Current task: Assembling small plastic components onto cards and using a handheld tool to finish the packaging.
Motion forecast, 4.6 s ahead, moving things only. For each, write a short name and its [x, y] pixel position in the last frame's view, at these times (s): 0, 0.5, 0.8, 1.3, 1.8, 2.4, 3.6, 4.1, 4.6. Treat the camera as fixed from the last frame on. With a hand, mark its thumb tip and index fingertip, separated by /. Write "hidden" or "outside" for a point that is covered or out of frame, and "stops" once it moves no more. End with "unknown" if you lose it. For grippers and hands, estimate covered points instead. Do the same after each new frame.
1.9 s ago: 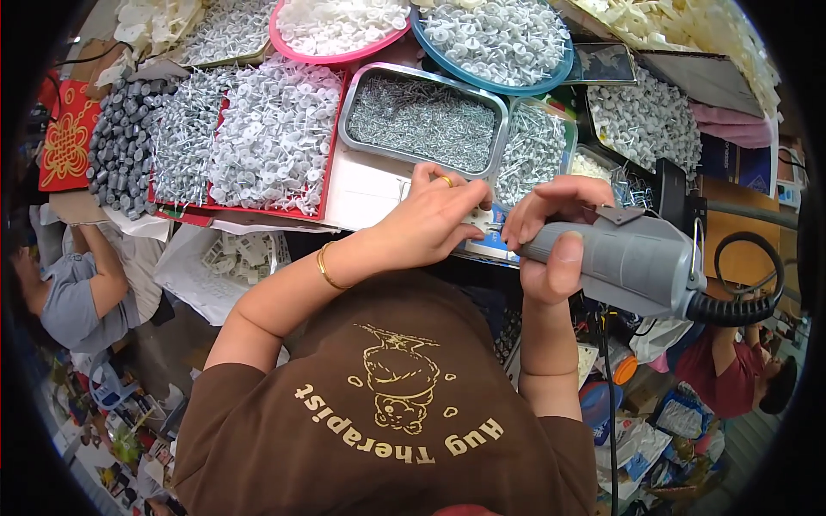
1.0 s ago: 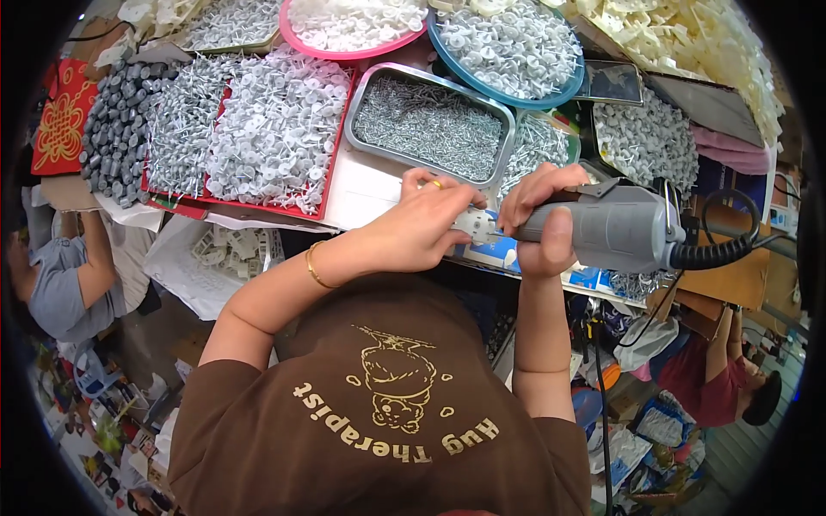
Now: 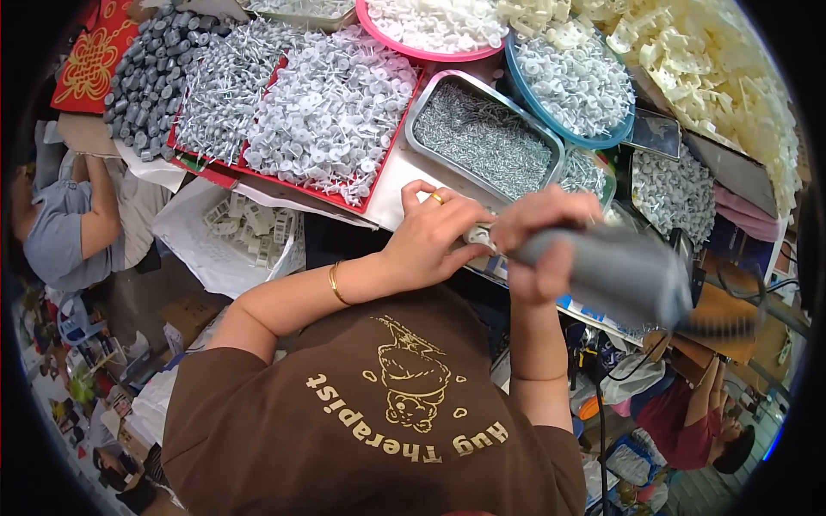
gray electric screwdriver: [613, 273] [627, 329] [620, 290] [719, 199] [688, 200] stops
assembled white plastic gearbox: [480, 236] [497, 238] [486, 232] [453, 224] hidden hidden hidden hidden hidden
white plastic gearbox base: hidden hidden hidden hidden hidden hidden outside [317, 28] [285, 9]
thin metal axle: hidden hidden hidden hidden hidden [670, 197] [610, 245] [606, 257] [598, 255]
left hand: [482, 255]/[484, 225] [482, 254]/[489, 223] [467, 247]/[486, 218] [417, 212]/[450, 183] [224, 191]/[227, 184] outside outside [301, 13]/[310, 3] [289, 38]/[296, 23]
right hand: [549, 258]/[537, 217] [577, 285]/[563, 252] [548, 262]/[542, 228] [715, 180]/[711, 189] [668, 211]/[678, 209] [676, 213]/[673, 222] [631, 248]/[625, 247] [639, 264]/[625, 256] [625, 259]/[615, 254]

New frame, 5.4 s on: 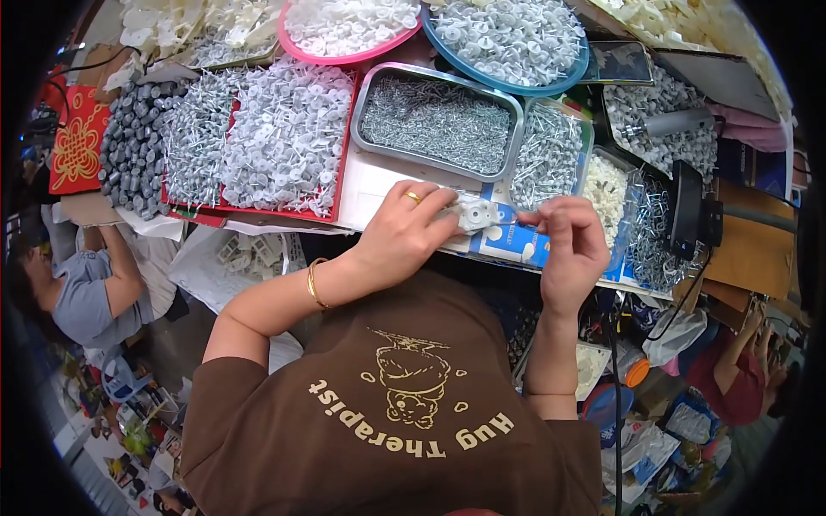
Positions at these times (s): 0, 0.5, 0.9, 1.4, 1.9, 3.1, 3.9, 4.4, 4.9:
small white gear: hidden hidden hidden hidden hidden hidden hidden [555, 51] [536, 128]
left hand: [451, 239]/[455, 215] [443, 234]/[451, 213] [442, 235]/[455, 219] [452, 234]/[454, 219] [461, 232]/[457, 220] [275, 101]/[264, 101] [453, 216]/[450, 210] [466, 219]/[464, 210] [415, 127]/[414, 117]
right hand: [557, 211]/[545, 217] [533, 212]/[528, 219] [534, 210]/[528, 220] [522, 215]/[521, 221] [466, 260]/[480, 247] [512, 207]/[513, 201] [531, 170]/[535, 158] [542, 45]/[549, 44] [544, 127]/[545, 113]

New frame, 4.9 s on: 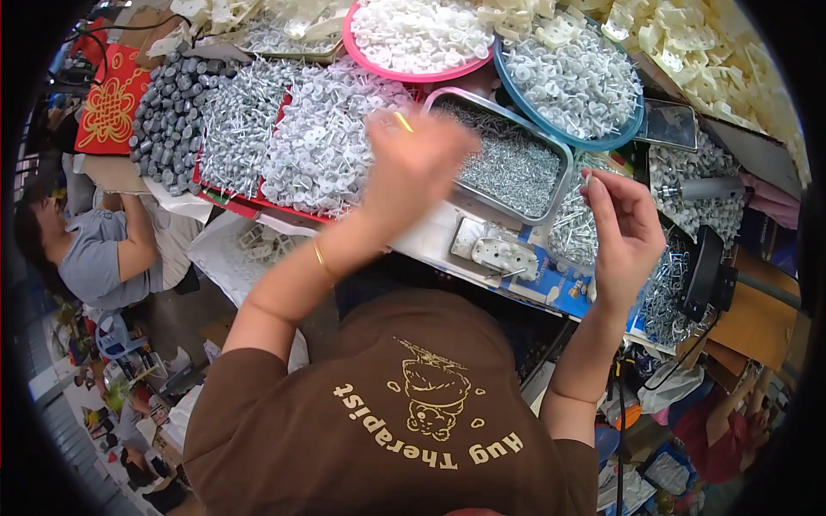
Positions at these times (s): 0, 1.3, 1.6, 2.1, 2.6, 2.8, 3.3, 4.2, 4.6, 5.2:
white plastic gearbox base: [505, 257] [505, 257] [505, 257] [505, 257] [505, 257] [505, 257] [505, 257] [486, 255] [504, 252] [503, 254]
small white gear: [585, 182] [510, 216] hidden hidden hidden hidden hidden hidden hidden hidden
small white gear with shaft: hidden [493, 205] [497, 242] hidden hidden hidden hidden hidden hidden hidden
left hand: [469, 159]/[468, 149] [470, 195]/[487, 191] [485, 236]/[484, 230] [504, 259]/[501, 244] [323, 43]/[309, 43] [316, 39]/[306, 38] [472, 173]/[471, 174] [474, 272]/[483, 263] [488, 257]/[485, 251] [238, 114]/[237, 101]
right hand: [593, 183]/[595, 168] [515, 210]/[522, 206] [513, 162]/[526, 168] [507, 155]/[519, 156] [526, 188]/[530, 182] [552, 199]/[555, 194] [510, 194]/[503, 182] [501, 260]/[494, 237] [506, 255]/[506, 237] [550, 230]/[556, 207]

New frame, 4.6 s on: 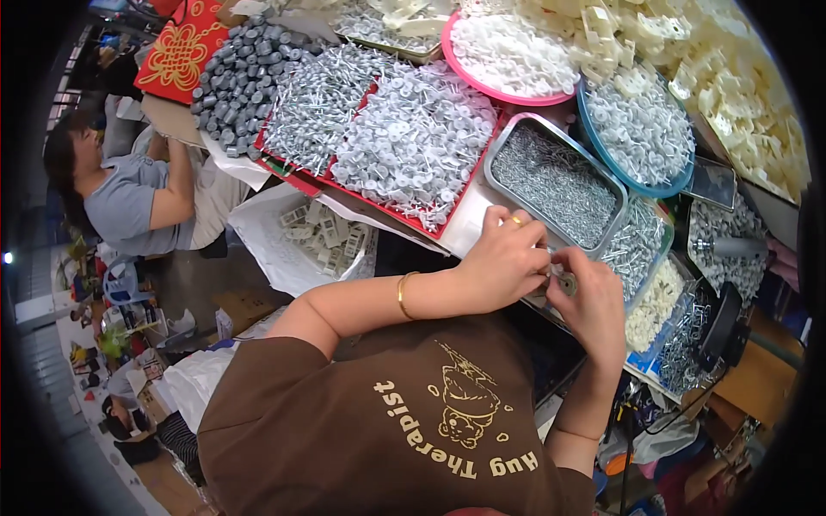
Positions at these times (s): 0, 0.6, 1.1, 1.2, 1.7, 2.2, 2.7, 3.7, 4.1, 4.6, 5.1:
white plastic gearbox base: [558, 276] [557, 277] [557, 277] [557, 277] [557, 277] [557, 277] [557, 277] [557, 277] [557, 277] [557, 277] [568, 291]
white perforated gearbox cover: hidden hidden hidden hidden hidden hidden hidden [643, 94] [662, 248] [666, 273] [646, 307]
small white gear with shaft: hidden hidden [689, 221] [688, 219] [638, 243] [554, 276] [549, 272] hidden hidden hidden hidden
left hand: [540, 279]/[540, 272] [319, 90]/[320, 77] [319, 80]/[316, 77] [324, 86]/[320, 84] [328, 95]/[325, 87] [474, 176]/[481, 166] [521, 266]/[535, 263] [377, 120]/[373, 116] [265, 95]/[254, 90] [549, 290]/[562, 254] [559, 305]/[576, 282]
right hand: [557, 279]/[561, 262] [599, 264]/[608, 244] [692, 226]/[698, 225] [691, 222]/[699, 221] [639, 288]/[641, 284] [553, 285]/[560, 282] [556, 281]/[561, 275] [648, 107]/[651, 100] [692, 239]/[675, 219] [654, 269]/[670, 254] [652, 307]/[639, 279]

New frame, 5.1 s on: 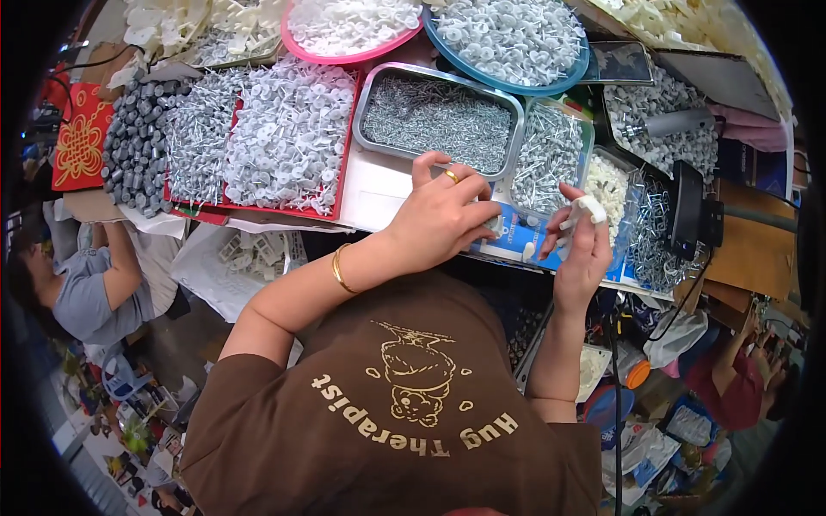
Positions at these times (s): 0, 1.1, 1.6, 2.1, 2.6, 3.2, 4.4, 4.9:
white plastic gearbox base: [488, 224] [460, 222] [454, 224] [456, 223] hidden hidden hidden hidden
white perforated gearbox cover: [583, 213] [464, 209] [462, 213] [461, 212] [468, 213] stops
left hand: [486, 241]/[494, 212] [433, 221]/[426, 211] [435, 226]/[440, 196] [435, 229]/[442, 192] [452, 236]/[451, 200] [450, 235]/[454, 198] [446, 230]/[455, 196] [461, 231]/[451, 198]
right hand: [589, 211]/[565, 186] [464, 228]/[472, 193] [464, 230]/[469, 197] [465, 229]/[469, 194] [488, 237]/[496, 202] [494, 234]/[493, 203] [474, 253]/[486, 231] [462, 256]/[475, 245]

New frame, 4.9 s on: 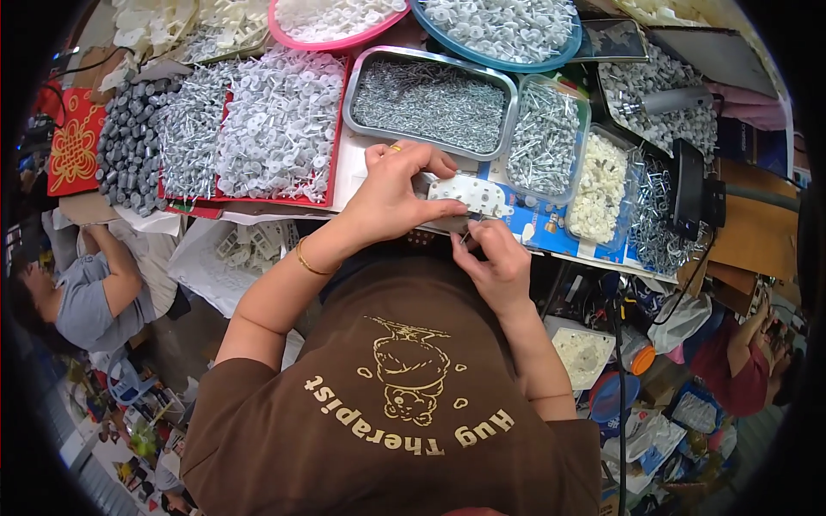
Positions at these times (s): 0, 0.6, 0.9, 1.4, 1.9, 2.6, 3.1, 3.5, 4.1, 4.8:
left hand: [457, 214]/[445, 180] [435, 210]/[443, 180] [436, 208]/[448, 179] [426, 121]/[420, 116] [418, 114]/[419, 113] [430, 186]/[425, 185] [444, 127]/[440, 123] [440, 127]/[434, 129] [431, 214]/[428, 210] [446, 130]/[435, 124]
right hand: [460, 240]/[472, 228] [582, 208]/[586, 204] [591, 211]/[597, 210] [518, 215]/[529, 210] [507, 204]/[514, 195] [474, 132]/[484, 125] [484, 124]/[489, 120] [491, 183]/[492, 177] [483, 131]/[488, 125] [499, 190]/[507, 191]

